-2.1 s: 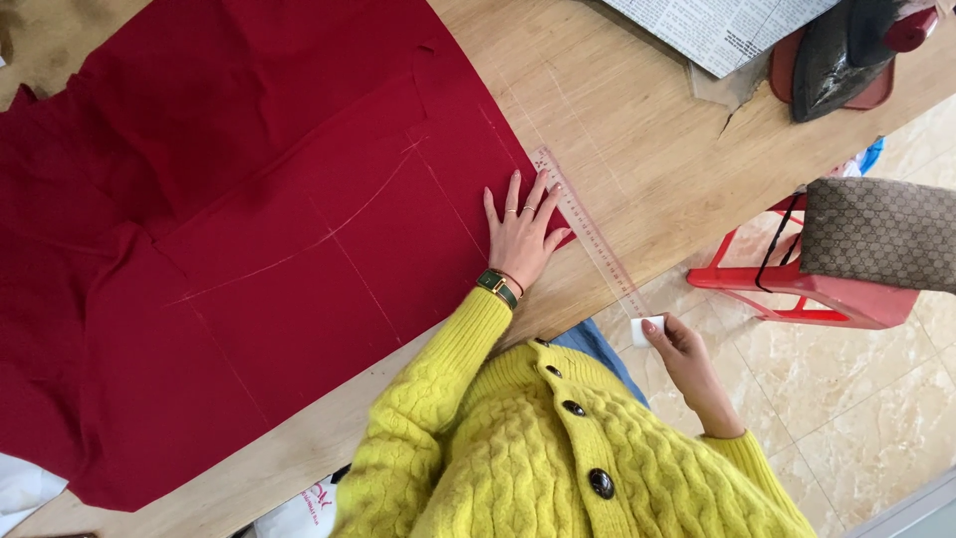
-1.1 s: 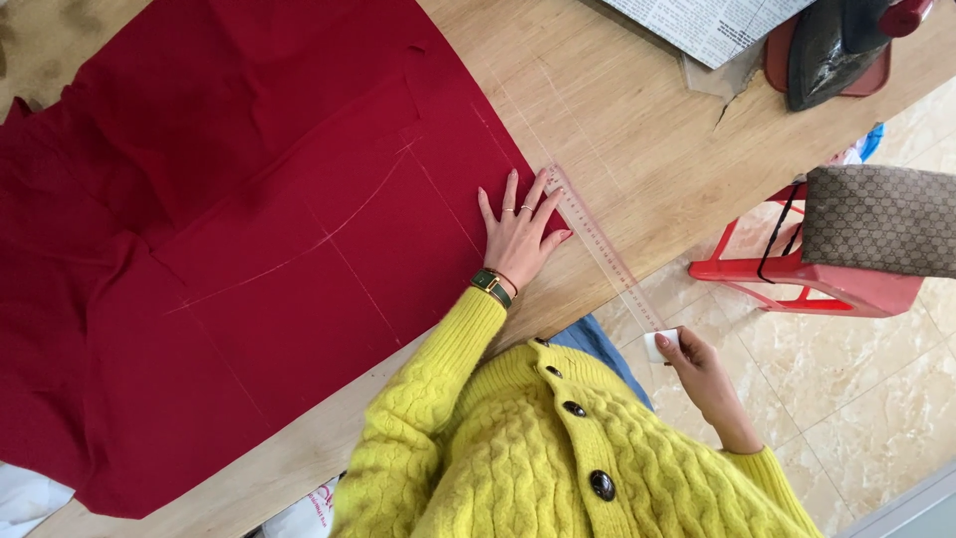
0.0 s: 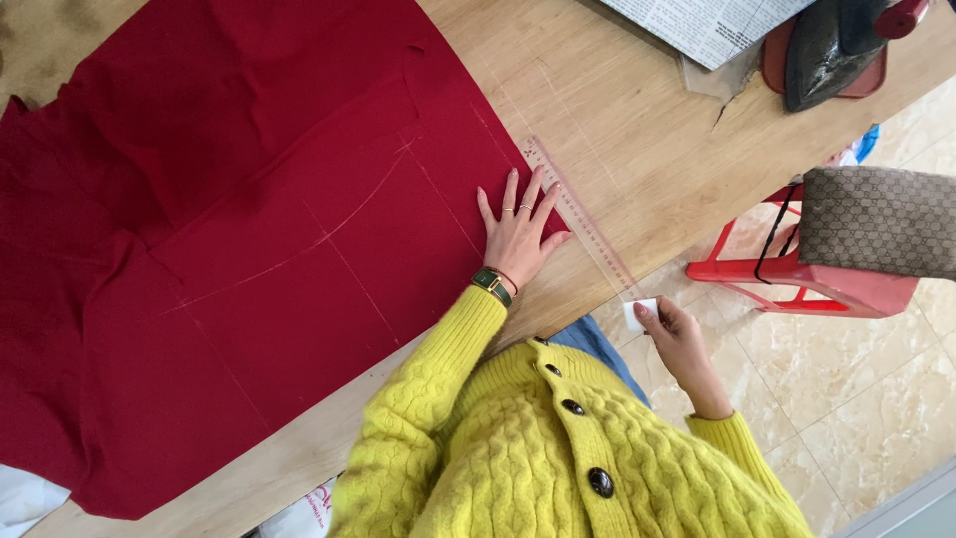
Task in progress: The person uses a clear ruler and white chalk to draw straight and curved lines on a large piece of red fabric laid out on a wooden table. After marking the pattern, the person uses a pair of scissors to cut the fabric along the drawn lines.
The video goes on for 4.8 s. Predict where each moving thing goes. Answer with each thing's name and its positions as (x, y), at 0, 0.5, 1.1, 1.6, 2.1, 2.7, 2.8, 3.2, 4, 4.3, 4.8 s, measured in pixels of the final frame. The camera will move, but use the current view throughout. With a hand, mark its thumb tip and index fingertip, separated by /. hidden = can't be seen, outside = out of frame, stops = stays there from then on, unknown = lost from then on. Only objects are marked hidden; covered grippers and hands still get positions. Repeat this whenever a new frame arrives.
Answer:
clear plastic ruler: (633, 296) (635, 301) (654, 325) (640, 308) (639, 303) (576, 244) (547, 226) (463, 185) (460, 175) stops
white tailor's chalk: (639, 314) (643, 319) (633, 201) (529, 142) (649, 236) (608, 268) (587, 231) (579, 122) (584, 108) (585, 110) (547, 109)
left hand: (569, 233)/(558, 186) (568, 232)/(562, 190) (575, 211)/(563, 188) (576, 209)/(554, 165) (575, 206)/(551, 164) (564, 239)/(564, 222) (513, 239)/(509, 217) (422, 224)/(399, 204) (414, 212)/(394, 200) (412, 212)/(393, 198) (467, 211)/(435, 182)
right hand: (640, 309)/(639, 319) (644, 314)/(643, 324) (629, 198)/(637, 200) (527, 139)/(532, 139) (649, 231)/(649, 234) (586, 266)/(596, 271) (564, 232)/(582, 245) (572, 116)/(577, 123) (579, 97)/(581, 107) (580, 99)/(582, 109) (542, 106)/(545, 102)

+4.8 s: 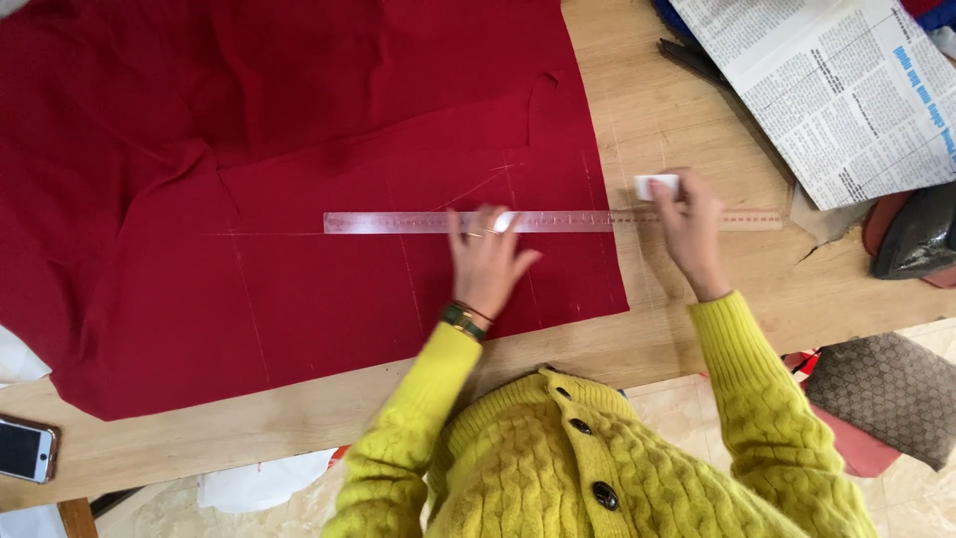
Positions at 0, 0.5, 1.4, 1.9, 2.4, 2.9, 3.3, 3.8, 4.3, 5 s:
clear plastic ruler: (553, 221) (553, 223) (552, 226) (541, 283) (531, 404) (671, 255) (702, 171) (700, 181) stops
white tailor's chalk: (656, 187) (528, 203) (664, 380) (631, 422) (555, 430) (696, 282) (723, 198) (566, 196) (564, 202) (541, 191)
left hand: (539, 251)/(522, 212) (584, 282)/(564, 231) (538, 234)/(531, 215) (557, 281)/(557, 265) (538, 397)/(538, 369) (534, 311)/(517, 288) (582, 282)/(556, 253) (597, 256)/(568, 227) (598, 256)/(576, 226) (589, 253)/(555, 220)
right hand: (652, 183)/(656, 180) (528, 210)/(533, 207) (643, 379)/(654, 385) (625, 422)/(630, 418) (546, 428)/(553, 429) (690, 270)/(695, 285) (720, 196)/(730, 194) (567, 201)/(566, 194) (568, 207)/(576, 199) (542, 196)/(544, 190)

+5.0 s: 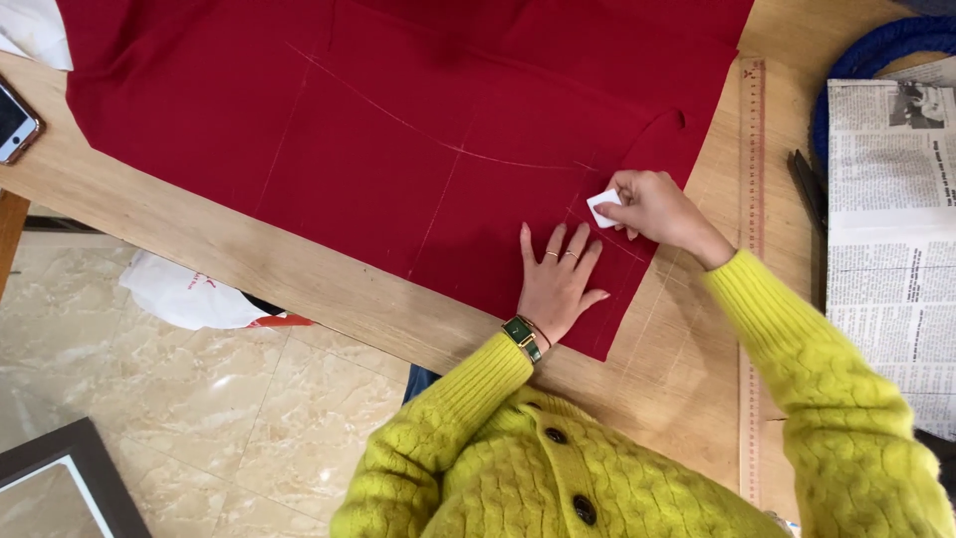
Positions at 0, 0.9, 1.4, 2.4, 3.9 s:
white tailor's chalk: (603, 208) (599, 199) (611, 165) (603, 201) (629, 236)
left hand: (605, 290)/(597, 243) (599, 272)/(588, 224) (599, 271)/(586, 220) (592, 273)/(585, 223) (587, 251)/(581, 206)
right hand: (602, 213)/(607, 209) (597, 200)/(600, 198) (605, 163)/(611, 160) (602, 202)/(605, 201) (624, 242)/(633, 245)

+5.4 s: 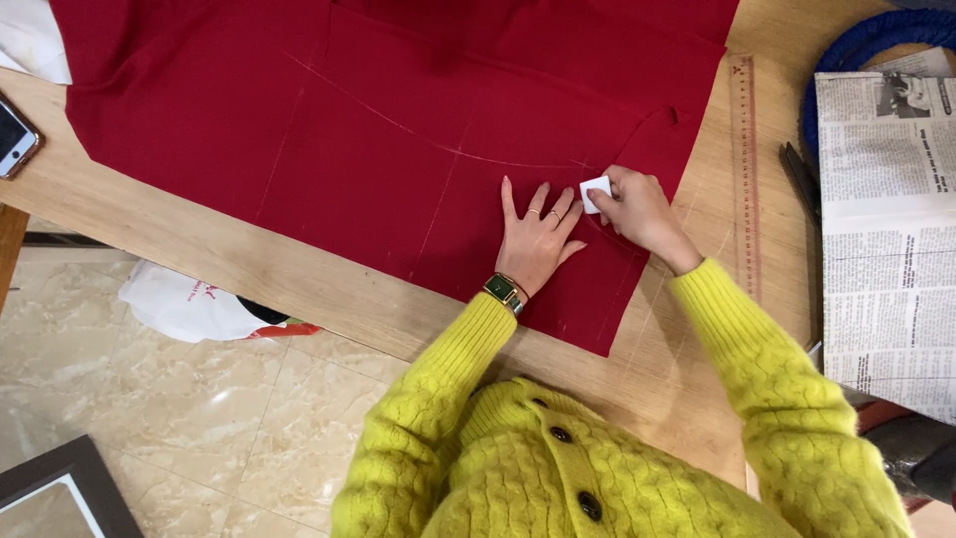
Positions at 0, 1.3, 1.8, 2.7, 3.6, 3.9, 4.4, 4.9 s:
clear plastic ruler: (748, 281) (748, 281) (743, 281) (721, 247) outside (211, 182) (250, 188) (249, 190)
white tailor's chalk: (596, 194) (757, 327) (754, 330) (734, 337) (288, 277) (335, 161) (330, 70) (323, 65)
left hand: (585, 241)/(579, 203) (532, 349)/(512, 297) (539, 350)/(522, 300) (511, 344)/(509, 299) outside (224, 178)/(208, 133) (267, 173)/(260, 134) (269, 174)/(261, 133)
right hand: (597, 195)/(598, 197) (756, 325)/(772, 340) (753, 327)/(765, 334) (735, 332)/(734, 337) (282, 278)/(288, 282) (336, 168)/(336, 162) (326, 76)/(336, 56) (319, 70)/(327, 50)

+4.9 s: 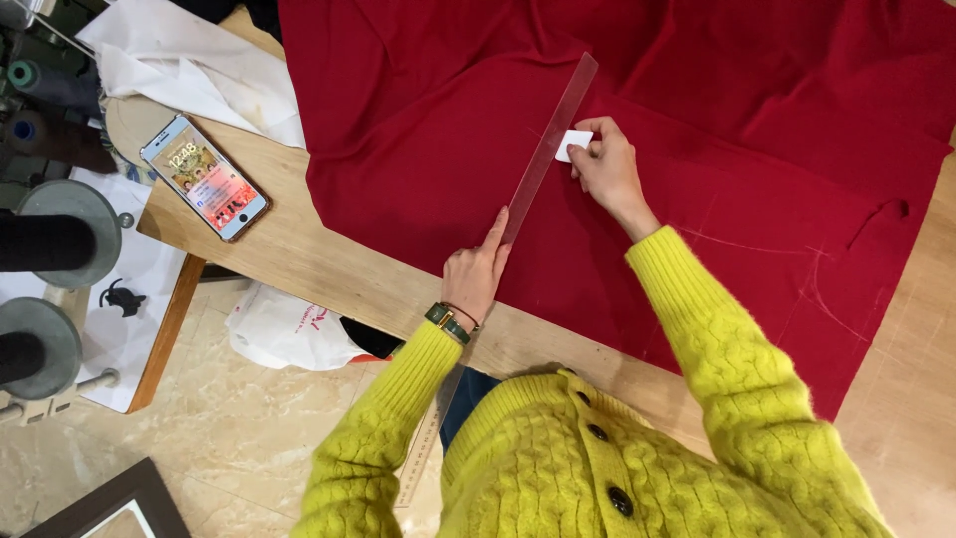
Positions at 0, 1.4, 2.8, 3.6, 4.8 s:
clear plastic ruler: (493, 266) (491, 270) (491, 268) (464, 221) (860, 310)
white tailor's chalk: (574, 145) (551, 228) (564, 166) (613, 363) (857, 476)
left hand: (509, 248)/(505, 209) (507, 247)/(506, 210) (505, 248)/(503, 209) (465, 220)/(443, 171) (808, 370)/(814, 320)
right hand: (572, 151)/(576, 130) (570, 217)/(557, 217) (566, 169)/(575, 152) (615, 364)/(607, 367) (867, 479)/(857, 483)

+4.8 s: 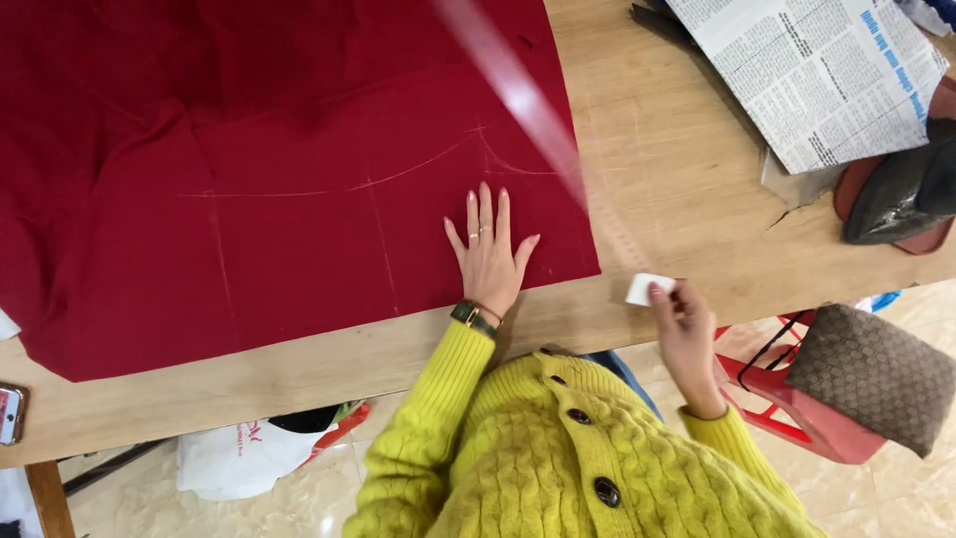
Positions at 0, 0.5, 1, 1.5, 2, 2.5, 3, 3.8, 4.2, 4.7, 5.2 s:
clear plastic ruler: (560, 149) (646, 116) (648, 108) (668, 117) (660, 133) (640, 129) (422, 178) (294, 278) (550, 290) (563, 300) (568, 300)
white tailor's chalk: (650, 290) (692, 242) (698, 223) (706, 234) (704, 249) (683, 258) (590, 322) (569, 349) (638, 280) (584, 167) (580, 163)
left hand: (534, 233)/(505, 190) (621, 224)/(597, 171) (603, 259)/(581, 212) (573, 288)/(571, 274) (577, 302)/(577, 286) (578, 297)/(580, 279) (502, 238)/(486, 204) (289, 283)/(336, 273) (557, 276)/(537, 245) (572, 274)/(555, 245) (572, 275)/(549, 244)
right hand: (655, 288)/(656, 296) (697, 234)/(691, 245) (702, 215)/(699, 227) (712, 229)/(708, 240) (711, 245)/(708, 257) (687, 253)/(682, 261) (593, 320)/(593, 322) (570, 347)/(574, 356) (638, 286)/(641, 284) (585, 171)/(583, 145) (580, 164)/(577, 143)

